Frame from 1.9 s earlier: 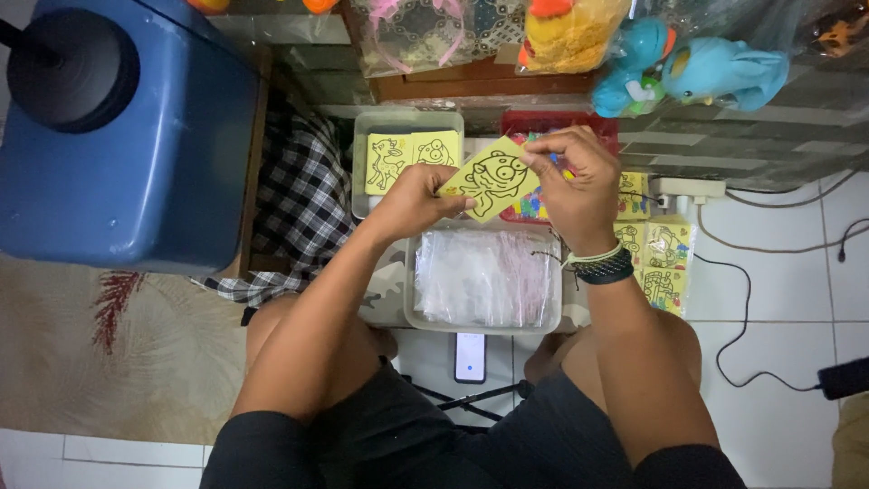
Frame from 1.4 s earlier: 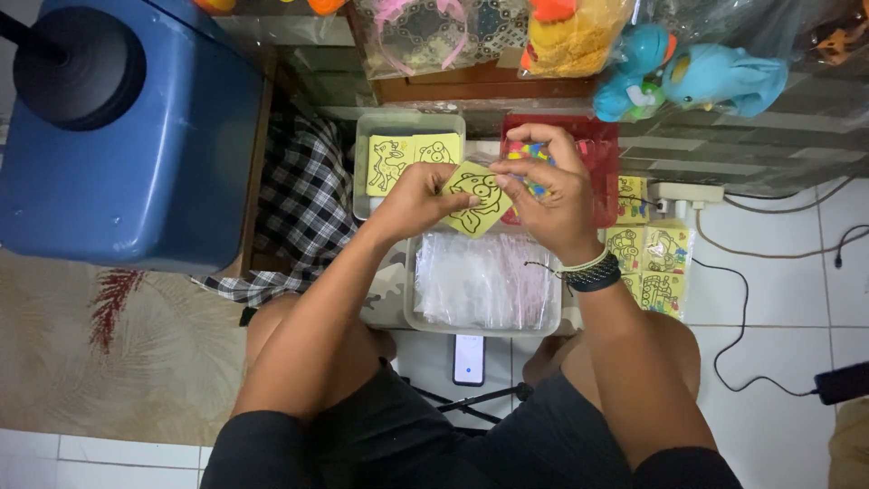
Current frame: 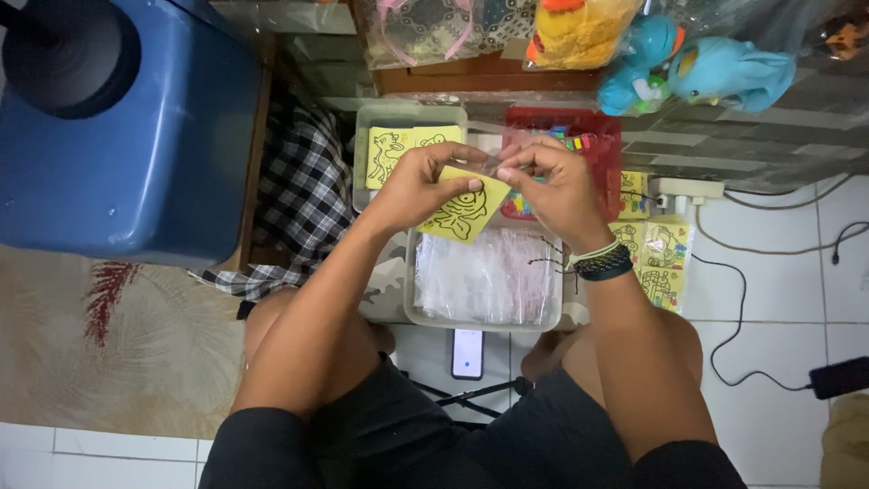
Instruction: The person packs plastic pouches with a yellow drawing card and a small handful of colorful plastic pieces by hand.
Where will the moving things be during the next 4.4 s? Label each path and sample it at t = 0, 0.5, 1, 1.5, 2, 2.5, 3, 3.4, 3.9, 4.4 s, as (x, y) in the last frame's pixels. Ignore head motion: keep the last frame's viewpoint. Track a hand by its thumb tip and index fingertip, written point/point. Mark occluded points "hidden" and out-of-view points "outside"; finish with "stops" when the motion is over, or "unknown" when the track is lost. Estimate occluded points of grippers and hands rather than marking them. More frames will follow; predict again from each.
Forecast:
yellow fish drawing card: (464, 202) (460, 164) (450, 152) (446, 152) (445, 148) (453, 151) (460, 151) (473, 165) (484, 179) (483, 179)
clear plastic pouch: (483, 170) (480, 125) (469, 106) (464, 102) (465, 96) (472, 100) (481, 105) (489, 135) (505, 154) (499, 167)
strip of colorful pieces: hidden hidden hidden hidden (556, 162) (565, 138) (576, 128) (569, 116) (535, 141) (498, 171)
left hand: (482, 184)/(490, 153) (457, 159)/(459, 158) (448, 151)/(450, 145) (444, 152)/(445, 143) (439, 144)/(446, 135) (447, 146)/(455, 136) (455, 149)/(460, 140) (463, 164)/(446, 167) (476, 178)/(463, 182) (479, 181)/(483, 171)
right hand: (497, 175)/(501, 168) (563, 126)/(560, 123) (538, 166)/(535, 159) (551, 170)/(553, 169) (552, 168)/(546, 162) (576, 129)/(574, 130) (591, 106)/(593, 110) (595, 107)/(608, 103) (544, 134)/(549, 130) (518, 148)/(516, 153)

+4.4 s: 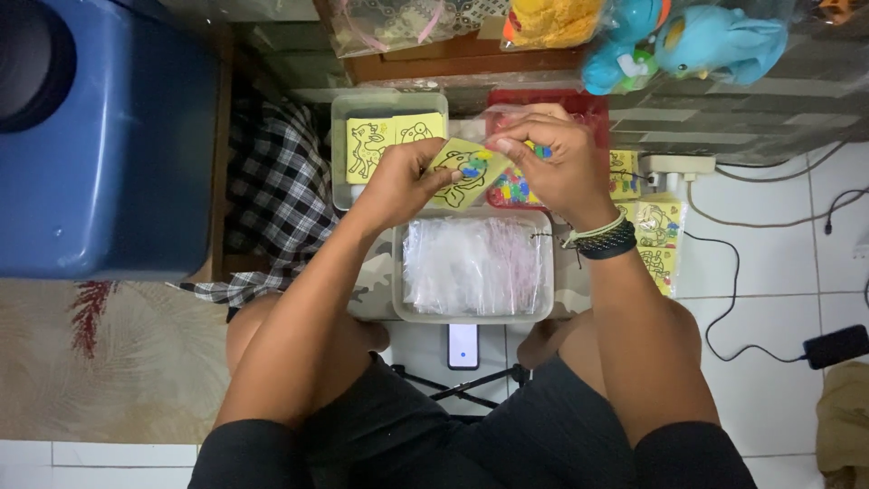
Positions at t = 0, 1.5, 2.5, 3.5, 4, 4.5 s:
yellow fish drawing card: (463, 174) (421, 133) (417, 132) (416, 129) (431, 141) (467, 178)
clear plastic pouch: (478, 160) (432, 103) (428, 99) (427, 99) (445, 107) (485, 166)
strip of colorful pieces: (477, 166) (436, 136) (433, 133) (431, 133) (442, 146) (475, 185)
thin wooden stick: hidden hidden hidden (469, 154) (529, 125) (541, 131)
left hand: (458, 175)/(462, 165) (414, 129)/(417, 123) (408, 127)/(414, 120) (408, 126)/(411, 116) (421, 139)/(421, 135) (450, 182)/(459, 172)
right hand: (495, 140)/(494, 146) (457, 173)/(445, 163) (454, 186)/(450, 185) (475, 146)/(479, 149) (556, 100)/(563, 99) (549, 119)/(558, 126)

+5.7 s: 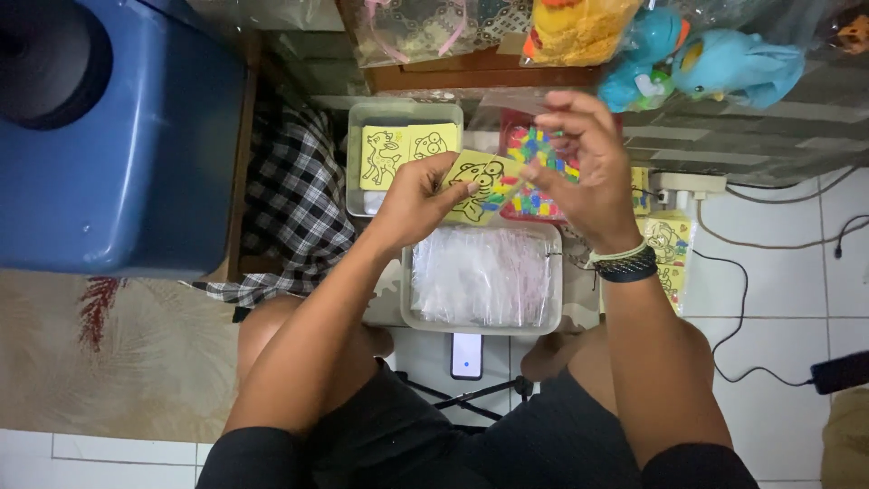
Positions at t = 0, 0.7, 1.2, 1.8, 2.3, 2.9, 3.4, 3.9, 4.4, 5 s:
yellow fish drawing card: (478, 187) (477, 195) (479, 190) (483, 185) (469, 173) (473, 173) (473, 174) (482, 179) (486, 165) (598, 164)
clear plastic pouch: (494, 173) (486, 177) (488, 166) (490, 160) (473, 157) (474, 166) (474, 170) (482, 177) (486, 165) (598, 164)
strip of colorful pieces: (494, 198) (485, 205) (478, 210) (479, 203) (465, 190) (470, 189) (471, 189) (481, 197) (489, 188) (604, 188)
left hand: (478, 184)/(475, 188) (480, 167)/(487, 162) (471, 154)/(477, 139) (469, 175)/(469, 110) (459, 153)/(469, 126) (462, 159)/(469, 133) (455, 152)/(463, 143) (454, 162)/(458, 147) (455, 150)/(454, 144) (463, 160)/(462, 157)
right hand: (524, 162)/(541, 118) (502, 172)/(510, 172) (508, 165)/(509, 159) (528, 138)/(521, 152) (513, 161)/(521, 114) (511, 158)/(510, 139) (512, 158)/(516, 155) (526, 147)/(526, 147) (516, 152)/(526, 151) (627, 155)/(636, 162)

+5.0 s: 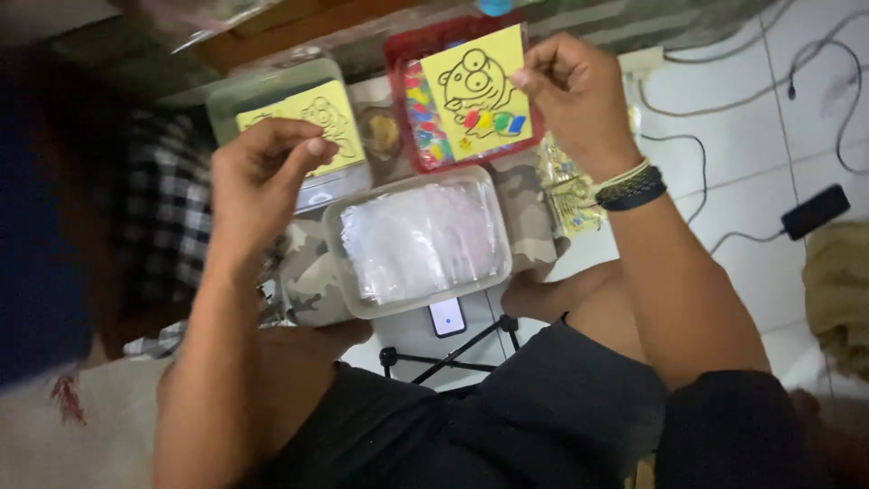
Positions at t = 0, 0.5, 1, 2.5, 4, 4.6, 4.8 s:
yellow fish drawing card: (478, 95) (621, 118) (616, 132) (606, 135) stops
clear plastic pouch: (478, 95) (621, 118) (616, 132) (606, 135) stops
strip of colorful pieces: (493, 122) (630, 135) (625, 136) (615, 142) stops
clear plastic pouch: hidden hidden hidden (378, 178) (259, 145) (199, 119) (184, 123)
yellow fish drawing card: (323, 122) (323, 122) (323, 122) (323, 122) (323, 122) (323, 122) (306, 133)
left hand: (320, 141)/(319, 137) (344, 172)/(344, 162) (337, 179)/(342, 170) (365, 201)/(360, 194) (251, 137)/(249, 125) (193, 143)/(189, 140) (180, 149)/(175, 143)
right hand: (513, 72)/(524, 78) (640, 99)/(648, 108) (585, 142)/(593, 151) (394, 195)/(390, 155) (366, 115)/(357, 89) (316, 158)/(287, 141) (287, 155)/(268, 140)

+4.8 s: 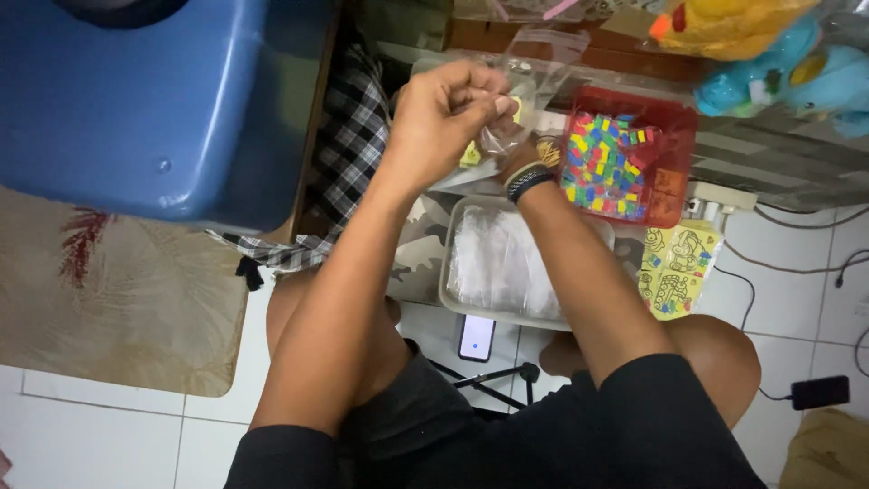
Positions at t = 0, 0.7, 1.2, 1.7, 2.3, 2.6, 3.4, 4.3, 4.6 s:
clear plastic pouch: (530, 86) (533, 77) (565, 166) (573, 194) (554, 204) (563, 196) (608, 143) (614, 88) (616, 80)
yellow fish drawing card: (492, 129) (578, 134) (734, 92) (646, 123) (614, 150) (590, 162) (558, 186) (556, 144) (563, 138)
left hand: (508, 103)/(507, 96) (515, 84)/(517, 80) (571, 142)/(570, 138) (586, 183)/(595, 168) (581, 184)/(585, 174) (581, 181)/(579, 176) (600, 161)/(606, 145) (562, 139)/(567, 135) (572, 136)/(576, 130)
right hand: (474, 139)/(465, 120) (577, 157)/(603, 131) (780, 114)/(787, 126) (715, 123)/(719, 134) (685, 131)/(684, 131) (656, 144)/(662, 139) (618, 159)/(617, 152) (603, 176)/(606, 168) (633, 158)/(630, 159)

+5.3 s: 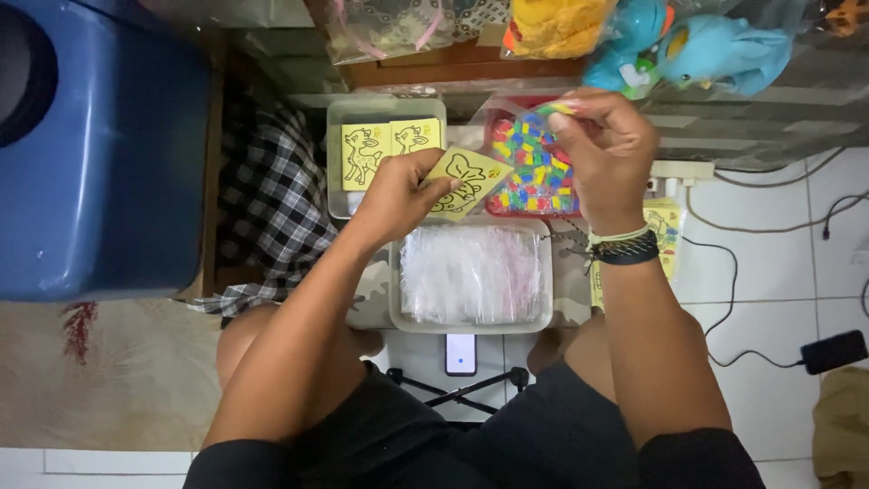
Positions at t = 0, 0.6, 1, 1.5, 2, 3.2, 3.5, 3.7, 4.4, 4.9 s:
clear plastic pouch: (492, 143) (483, 151) (481, 152) (482, 152) (428, 103) (421, 106) stops
yellow fish drawing card: (464, 183) (465, 184) (459, 182) (462, 180) (420, 138) (410, 140) stops
strip of colorful pieces: (550, 113) (527, 118) (506, 147) (478, 171) (422, 149) (415, 151) stops
left hand: (451, 183)/(446, 181) (459, 183)/(447, 194) (453, 180)/(447, 183) (451, 183)/(457, 170) (414, 132)/(418, 128) (406, 134)/(410, 127) stops
right hand: (553, 118)/(566, 111) (533, 124)/(548, 100) (518, 145)/(522, 125) (509, 150)/(507, 146) (505, 147)/(503, 137) (473, 161)/(467, 155) (469, 157)/(461, 150) (468, 157)/(459, 151) (468, 174)/(459, 172) (464, 154)/(464, 148)

